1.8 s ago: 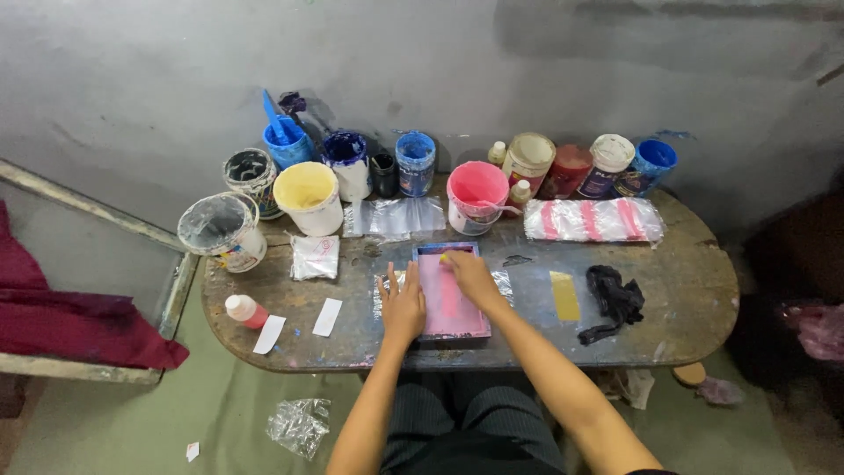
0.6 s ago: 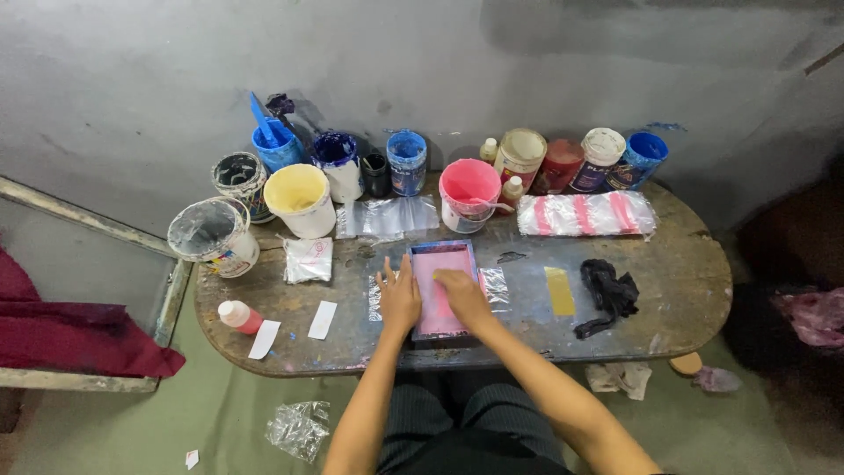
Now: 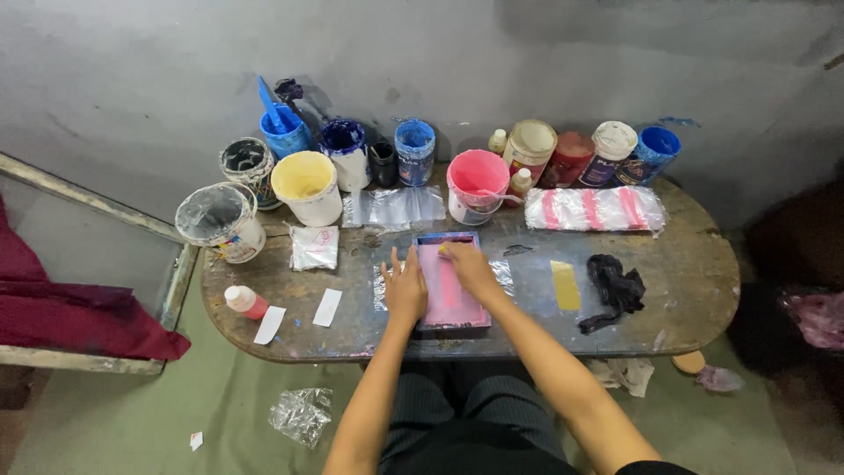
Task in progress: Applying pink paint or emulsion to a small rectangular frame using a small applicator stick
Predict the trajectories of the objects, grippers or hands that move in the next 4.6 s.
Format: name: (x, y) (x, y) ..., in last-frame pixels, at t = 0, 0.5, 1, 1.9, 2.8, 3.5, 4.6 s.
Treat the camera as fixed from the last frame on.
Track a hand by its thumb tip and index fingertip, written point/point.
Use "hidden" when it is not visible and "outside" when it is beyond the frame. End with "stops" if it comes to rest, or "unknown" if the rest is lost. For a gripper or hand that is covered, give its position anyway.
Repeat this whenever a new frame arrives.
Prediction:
small yellow applicator: (442, 251) (441, 304) (448, 271) (441, 270) (454, 248) (454, 317) (453, 287)
left hand: (417, 270)/(413, 248) (416, 272)/(412, 250) (416, 271)/(413, 249) (417, 271)/(414, 249) (416, 271)/(413, 249) (416, 271)/(413, 249) (452, 333)/(412, 273)
right hand: (445, 250)/(435, 250) (448, 306)/(439, 300) (459, 278)/(446, 276) (452, 275)/(438, 272) (462, 250)/(451, 249) (460, 316)/(450, 315) (451, 290)/(459, 292)

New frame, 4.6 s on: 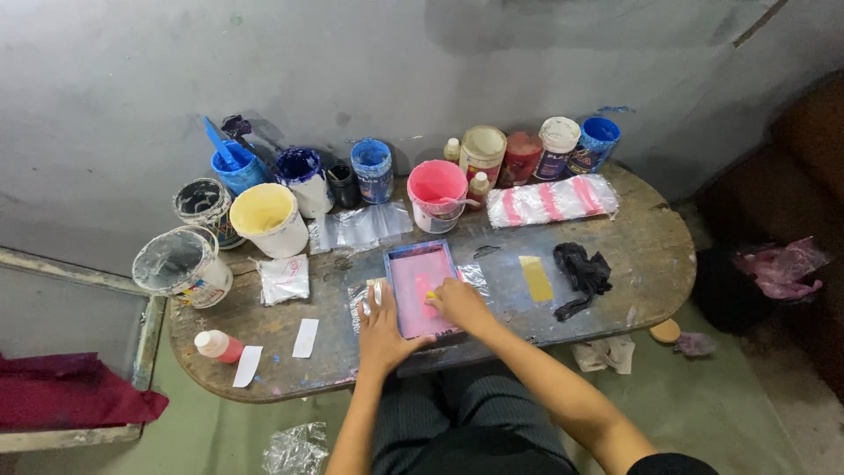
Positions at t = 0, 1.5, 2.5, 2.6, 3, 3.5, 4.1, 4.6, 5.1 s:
small yellow applicator: (431, 296) (419, 259) (413, 287) (415, 301) (420, 280) (415, 289) (426, 328) (434, 324) (434, 324)
left hand: (436, 342)/(388, 288) (437, 342)/(388, 290) (435, 343)/(387, 290) (435, 343)/(387, 290) (435, 343)/(388, 290) (434, 342)/(388, 290) (432, 340)/(390, 288) (436, 365)/(385, 288) (397, 302)/(387, 317)
right hand: (430, 299)/(438, 300) (418, 256)/(427, 265) (415, 289)/(419, 288) (416, 309)/(423, 303) (417, 285)/(425, 283) (423, 290)/(416, 295) (429, 331)/(431, 333) (448, 307)/(443, 309) (483, 283)/(492, 270)

